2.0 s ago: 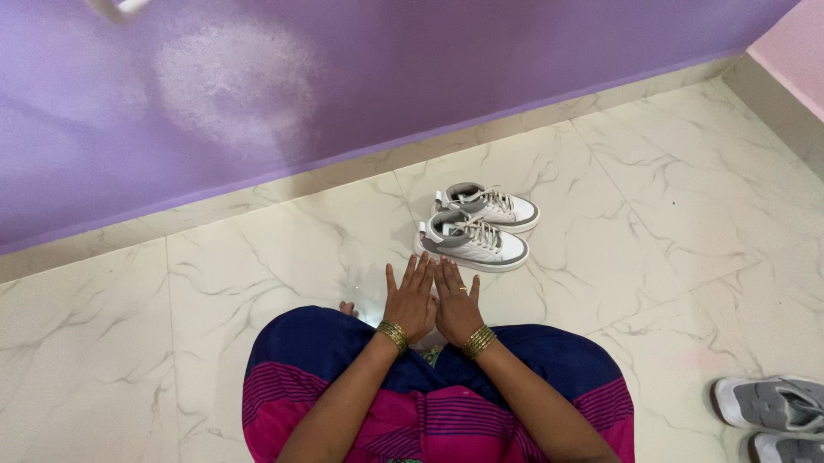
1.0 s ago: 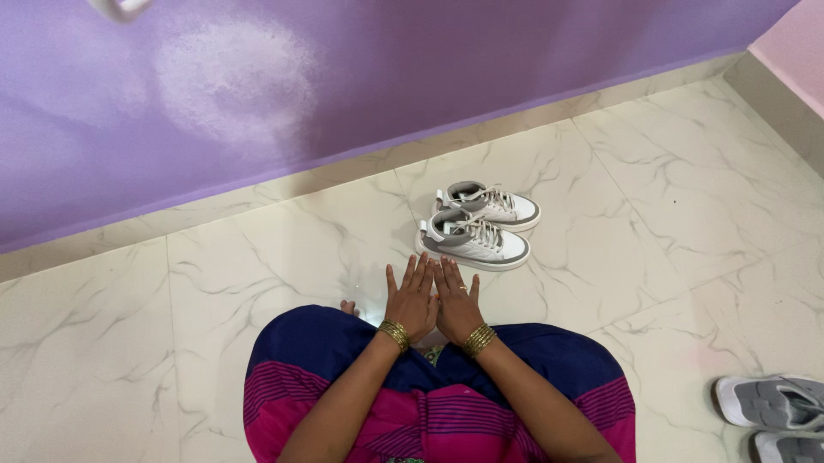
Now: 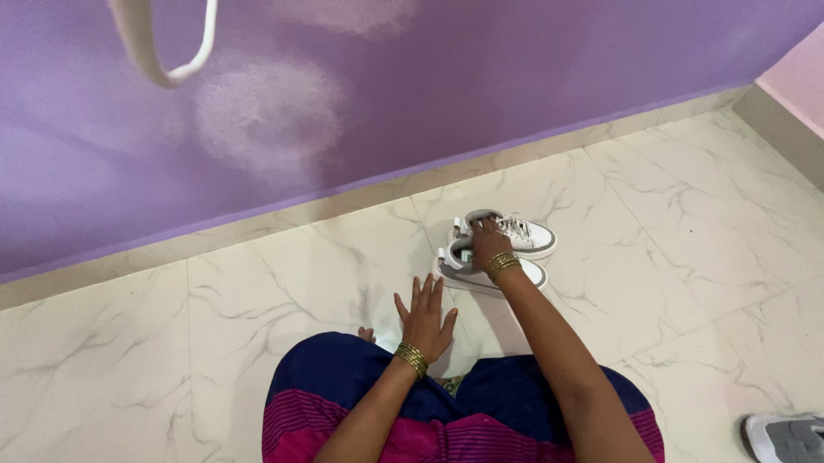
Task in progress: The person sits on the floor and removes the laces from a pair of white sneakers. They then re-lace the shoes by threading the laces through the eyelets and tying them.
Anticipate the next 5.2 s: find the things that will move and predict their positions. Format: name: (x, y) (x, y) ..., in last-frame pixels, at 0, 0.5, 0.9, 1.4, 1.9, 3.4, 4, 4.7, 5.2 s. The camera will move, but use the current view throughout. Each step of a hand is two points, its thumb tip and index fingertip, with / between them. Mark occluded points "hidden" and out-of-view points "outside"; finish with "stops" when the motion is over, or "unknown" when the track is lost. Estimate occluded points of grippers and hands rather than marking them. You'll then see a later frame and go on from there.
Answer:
white and grey sneaker: (487, 270) (495, 288) (461, 322) (454, 318) (462, 316) (456, 321) stops
white and grey sneaker: (509, 235) (494, 252) (470, 274) (482, 267) stops
white shoelace: (486, 278) (473, 298) (463, 314) (458, 310) (464, 308) (454, 311) (460, 313) (448, 308) (454, 313)
left hand: (454, 312)/(438, 279) (450, 309)/(438, 280) (425, 296)/(426, 284) (438, 312)/(431, 297) (453, 308)/(450, 296) (424, 301)/(434, 285) (446, 303)/(442, 297) (434, 300)/(435, 297) (418, 282)/(418, 282)
right hand: (474, 255)/(475, 222) (457, 271)/(460, 251) (475, 276)/(472, 264) (488, 334)/(489, 308) (484, 342)/(491, 313) (485, 317)/(485, 288) (475, 299)/(474, 282) (457, 305)/(457, 299) (485, 292)/(481, 288)

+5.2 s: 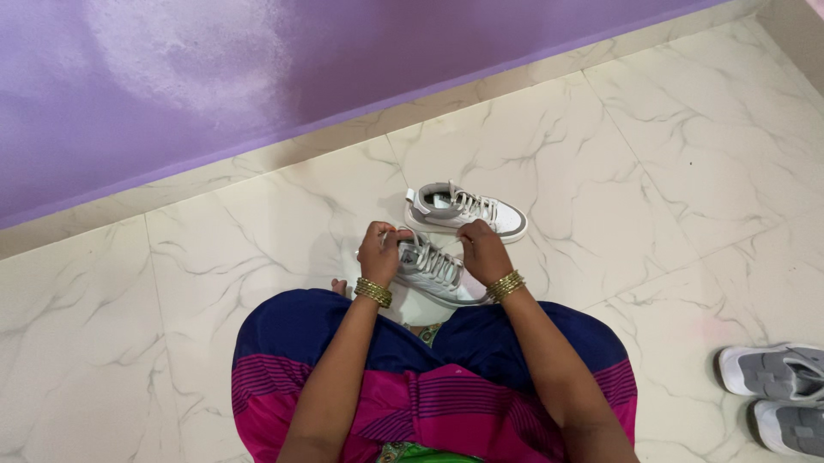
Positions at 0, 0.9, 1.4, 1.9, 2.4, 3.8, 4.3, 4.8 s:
white and grey sneaker: (431, 271) (435, 273) (431, 272) (430, 264) (442, 256) (451, 248) stops
white shoelace: (433, 261) (438, 265) (431, 262) (428, 251) (435, 243) (453, 232) stops
left hand: (393, 229)/(393, 230) (416, 259)/(415, 262) (425, 259)/(422, 263) (417, 245)/(423, 249) (424, 242)/(435, 235) (437, 264)/(422, 258) (440, 265)/(434, 267) (426, 254)/(423, 251)
right hand: (464, 239)/(460, 235) (450, 244)/(450, 239) (447, 278)/(432, 264) (452, 268)/(438, 247) (460, 252)/(447, 235) (471, 251)/(460, 234) (466, 247)/(454, 241) (477, 235)/(470, 228)

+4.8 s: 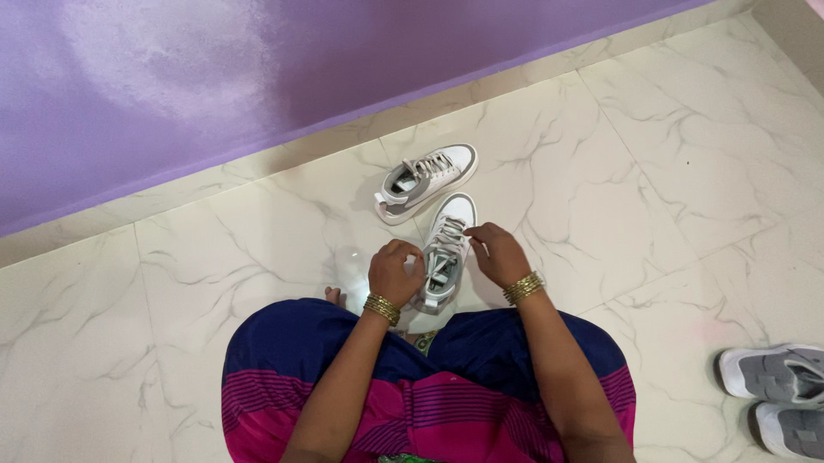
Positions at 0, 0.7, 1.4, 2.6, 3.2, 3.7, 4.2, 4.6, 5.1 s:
left hand: (421, 260)/(418, 257) (430, 269)/(428, 256) (431, 272)/(427, 258) (425, 249)/(428, 262) (432, 254)/(434, 263) (433, 257)/(435, 262) (421, 245)/(420, 257) (405, 240)/(407, 256) (411, 243)/(411, 256)
right hand: (473, 241)/(465, 233) (438, 260)/(432, 255) (454, 242)/(450, 233) (460, 255)/(467, 256) (459, 249)/(464, 252) (456, 241)/(459, 237) (470, 250)/(466, 236) (490, 232)/(486, 220) (480, 218)/(472, 221)

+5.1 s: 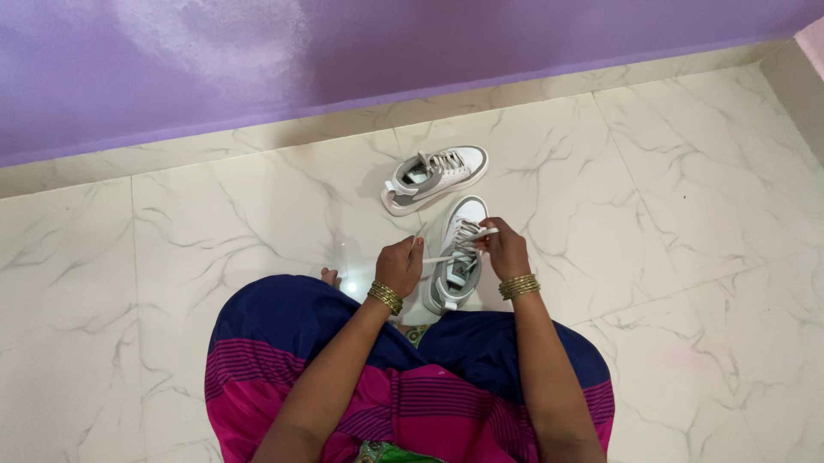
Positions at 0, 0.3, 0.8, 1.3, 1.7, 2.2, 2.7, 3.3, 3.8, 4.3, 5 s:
left hand: (422, 239)/(419, 252) (425, 243)/(419, 255) (476, 346)/(488, 320) (452, 278)/(453, 269) (456, 296)/(441, 254) (448, 294)/(434, 250) (450, 295)/(436, 251) (450, 296)/(437, 252) (451, 295)/(439, 250) (450, 292)/(437, 254) (431, 262)/(431, 258)
right hand: (490, 224)/(481, 226) (496, 229)/(494, 220) (487, 266)/(476, 262) (489, 246)/(487, 242) (471, 253)/(470, 253) (465, 258)/(464, 254) (464, 244)/(469, 245) (471, 243)/(472, 240) (489, 236)/(486, 232) (507, 252)/(494, 252) (464, 256)/(458, 254)

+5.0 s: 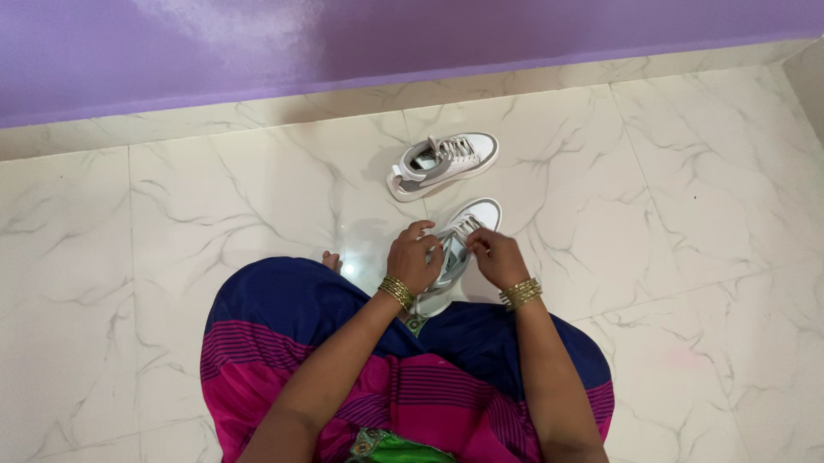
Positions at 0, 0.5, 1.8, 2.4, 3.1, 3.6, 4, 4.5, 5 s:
white shoelace: (466, 230) (448, 238) hidden (475, 229) (478, 230) (481, 232) (479, 221) (474, 215) (457, 254)
left hand: (438, 250)/(439, 246) (442, 261)/(441, 255) (456, 280)/(446, 238) (456, 280)/(445, 238) (454, 282)/(447, 238) (454, 279)/(445, 241) (414, 240)/(427, 216) (403, 239)/(416, 216) (419, 235)/(426, 226)
right hand: (472, 246)/(466, 244) (456, 233)/(452, 226) (457, 233)/(452, 227) (516, 224)/(516, 216) (462, 231)/(461, 227) (587, 207)/(585, 207) (549, 204)/(547, 205) (543, 208)/(540, 207) (479, 259)/(489, 256)

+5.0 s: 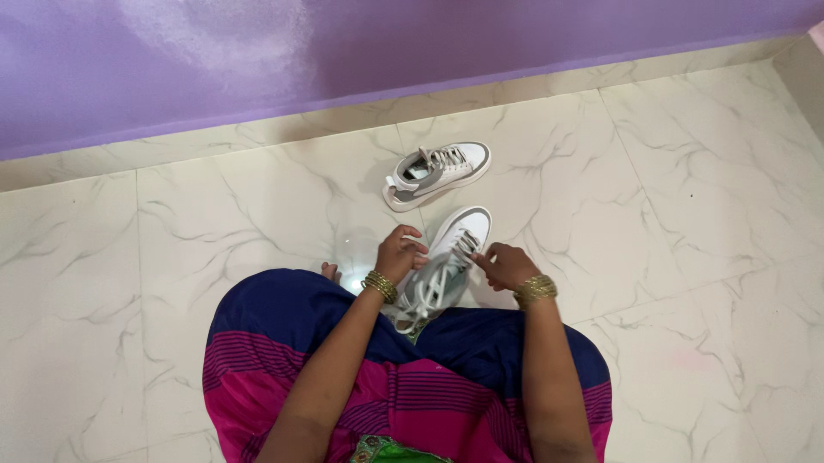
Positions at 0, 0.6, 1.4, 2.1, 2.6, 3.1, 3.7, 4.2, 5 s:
white and grey sneaker: (447, 261) (495, 224) (474, 230) (455, 249) (451, 252) (452, 253) (448, 255) (453, 253) (452, 261)
white shoelace: (451, 261) (480, 284) (511, 224) (460, 239) (456, 238) (456, 245) (455, 246) (460, 241) (461, 251)
left hand: (413, 244)/(419, 235) (390, 226)/(392, 218) (398, 227)/(401, 221) (450, 284)/(444, 254) (448, 292)/(441, 247) (436, 263)/(431, 262) (427, 246)/(413, 226) (456, 288)/(453, 267) (454, 274)/(439, 240)
right hand: (472, 265)/(483, 261) (513, 239)/(511, 219) (512, 236)/(514, 228) (473, 246)/(471, 240) (456, 259)/(459, 253) (478, 231)/(475, 220) (467, 250)/(469, 252) (465, 245)/(467, 252) (471, 245)/(468, 241)

